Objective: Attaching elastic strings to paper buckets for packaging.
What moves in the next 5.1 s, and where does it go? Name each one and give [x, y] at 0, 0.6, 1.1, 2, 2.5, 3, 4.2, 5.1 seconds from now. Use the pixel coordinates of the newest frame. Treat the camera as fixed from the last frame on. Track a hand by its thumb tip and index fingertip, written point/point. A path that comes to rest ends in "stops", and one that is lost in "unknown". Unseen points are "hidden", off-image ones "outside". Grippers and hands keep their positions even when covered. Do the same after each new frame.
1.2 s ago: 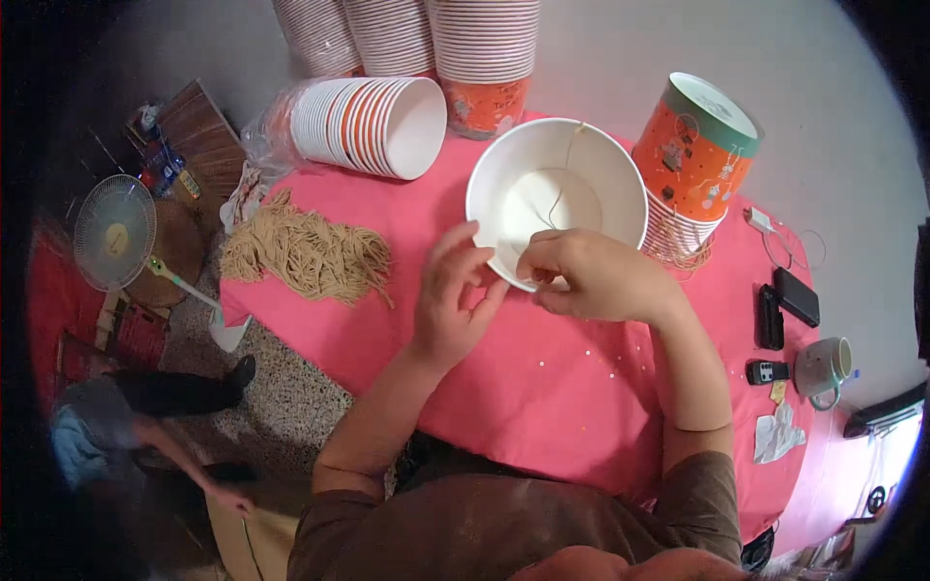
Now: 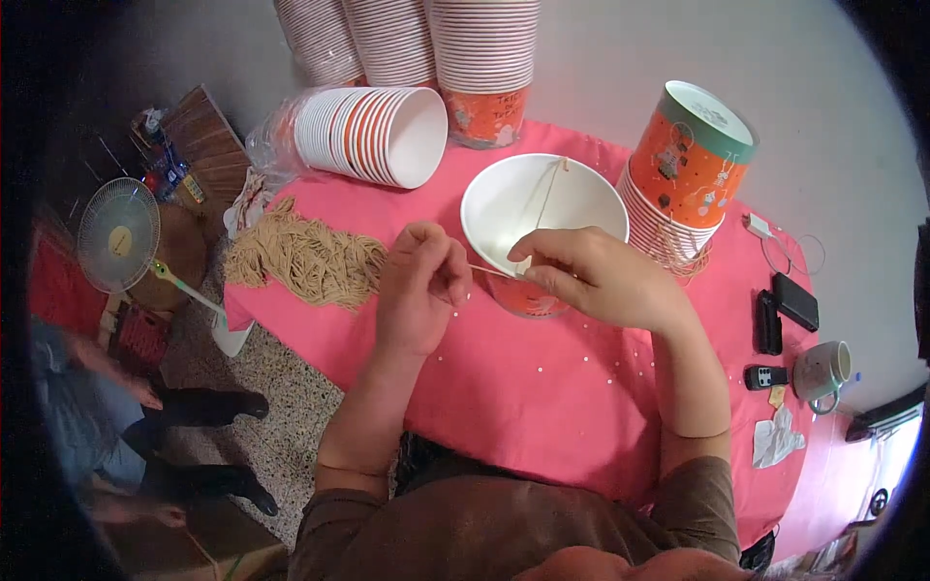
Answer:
tan elastic string: [535, 232] [538, 206] [537, 249] [523, 236] [522, 249] [546, 215] [550, 212] [516, 242]
left hand: [435, 240]/[444, 242] [491, 262]/[497, 256] [491, 258]/[489, 260] [485, 271]/[489, 271] [487, 283]/[491, 277] [496, 289]/[495, 281] [477, 269]/[479, 272] [477, 287]/[489, 277]
right hand: [538, 272]/[525, 260] [530, 255]/[522, 241] [555, 257]/[541, 241] [528, 273]/[526, 256] [542, 261]/[541, 255] [516, 279]/[516, 275] [501, 282]/[504, 265] [535, 251]/[534, 239]

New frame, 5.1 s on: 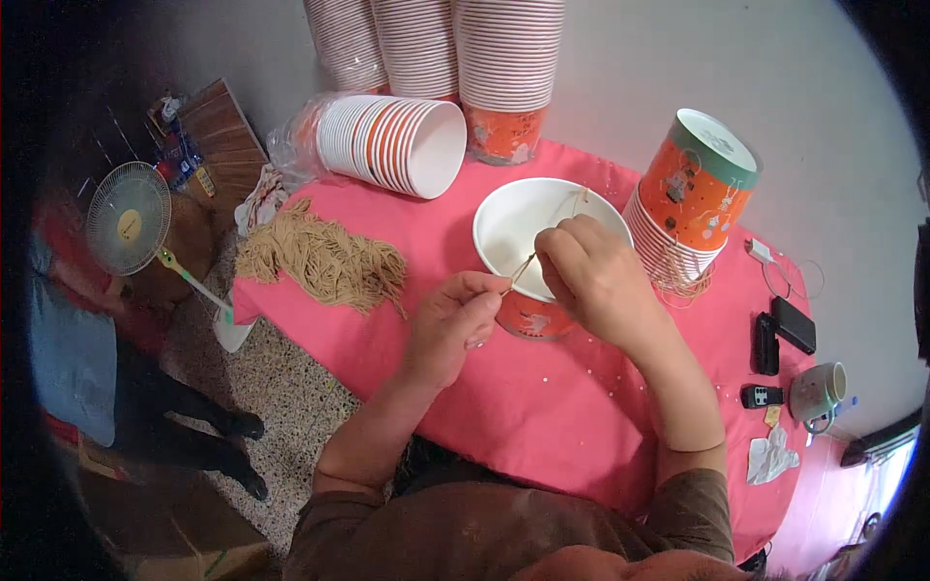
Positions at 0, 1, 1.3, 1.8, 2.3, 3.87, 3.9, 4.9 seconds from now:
orange and green paper bucket: [548, 256] [545, 256] [543, 256] [540, 260] [592, 287] [696, 179] stops
tan elastic string: [533, 254] [538, 254] [578, 239] [561, 231] [611, 237] hidden hidden hidden
left hand: [493, 295]/[505, 286] [502, 292]/[501, 287] [498, 300]/[494, 294] [493, 292]/[491, 265] [522, 243]/[528, 230] [531, 282]/[531, 271] [527, 280]/[528, 269] [448, 215]/[415, 183]
right hand: [551, 264]/[552, 252] [559, 290]/[550, 267] [614, 241]/[615, 218] [605, 215]/[610, 214] [656, 354]/[649, 287] [763, 131]/[766, 113] [748, 127]/[751, 105] [418, 197]/[420, 177]

